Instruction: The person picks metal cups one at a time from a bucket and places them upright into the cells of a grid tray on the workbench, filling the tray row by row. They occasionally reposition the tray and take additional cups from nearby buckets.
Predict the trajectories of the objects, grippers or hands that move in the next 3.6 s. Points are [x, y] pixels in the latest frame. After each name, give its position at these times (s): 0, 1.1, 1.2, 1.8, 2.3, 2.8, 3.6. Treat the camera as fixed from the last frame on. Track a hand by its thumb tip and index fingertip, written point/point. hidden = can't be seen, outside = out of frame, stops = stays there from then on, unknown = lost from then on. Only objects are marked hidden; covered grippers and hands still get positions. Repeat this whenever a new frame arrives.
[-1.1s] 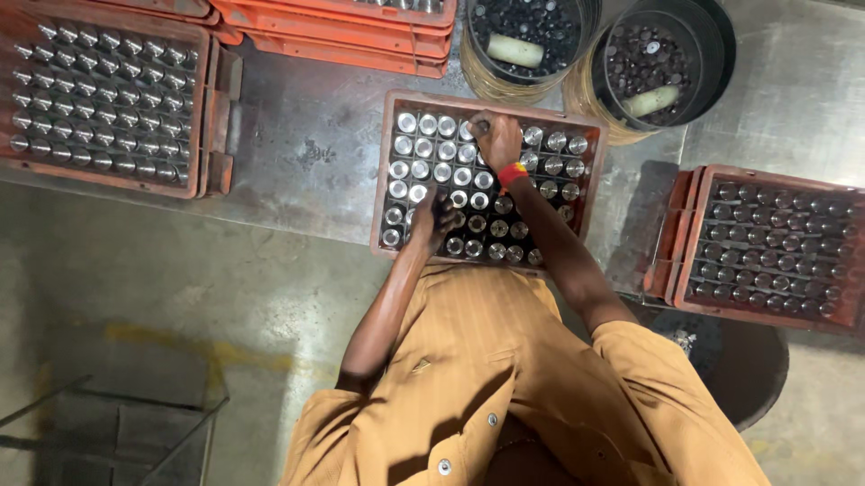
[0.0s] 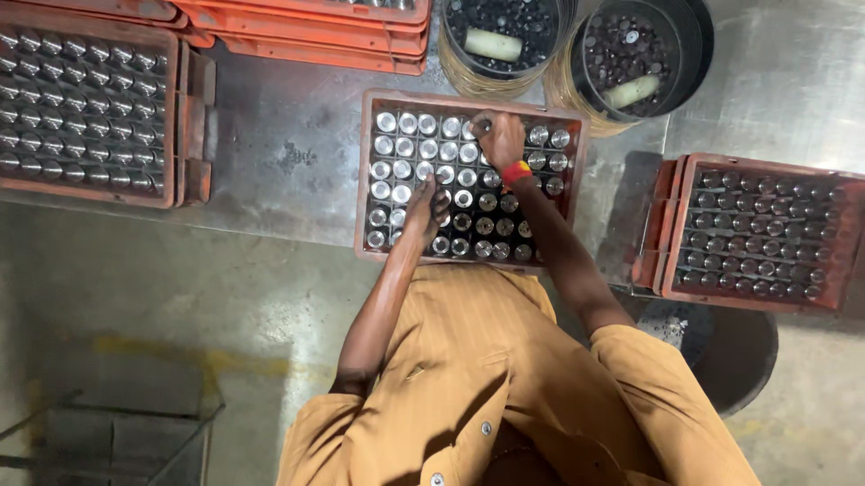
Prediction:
handful of small dark metal cups: [439, 205] [457, 222] [466, 220] [460, 223] [461, 222] [463, 222] [441, 228]
left hand: [432, 169]/[447, 175] [456, 195]/[463, 208] [478, 208]/[486, 197] [462, 198]/[465, 201] [466, 198]/[470, 202] [476, 204]/[483, 204] [443, 211]/[452, 204]
right hand: [464, 122]/[470, 118] [485, 215]/[485, 208] [491, 219]/[486, 207] [500, 224]/[502, 220] [496, 228]/[494, 215] [499, 222]/[496, 210] [466, 247]/[464, 242]

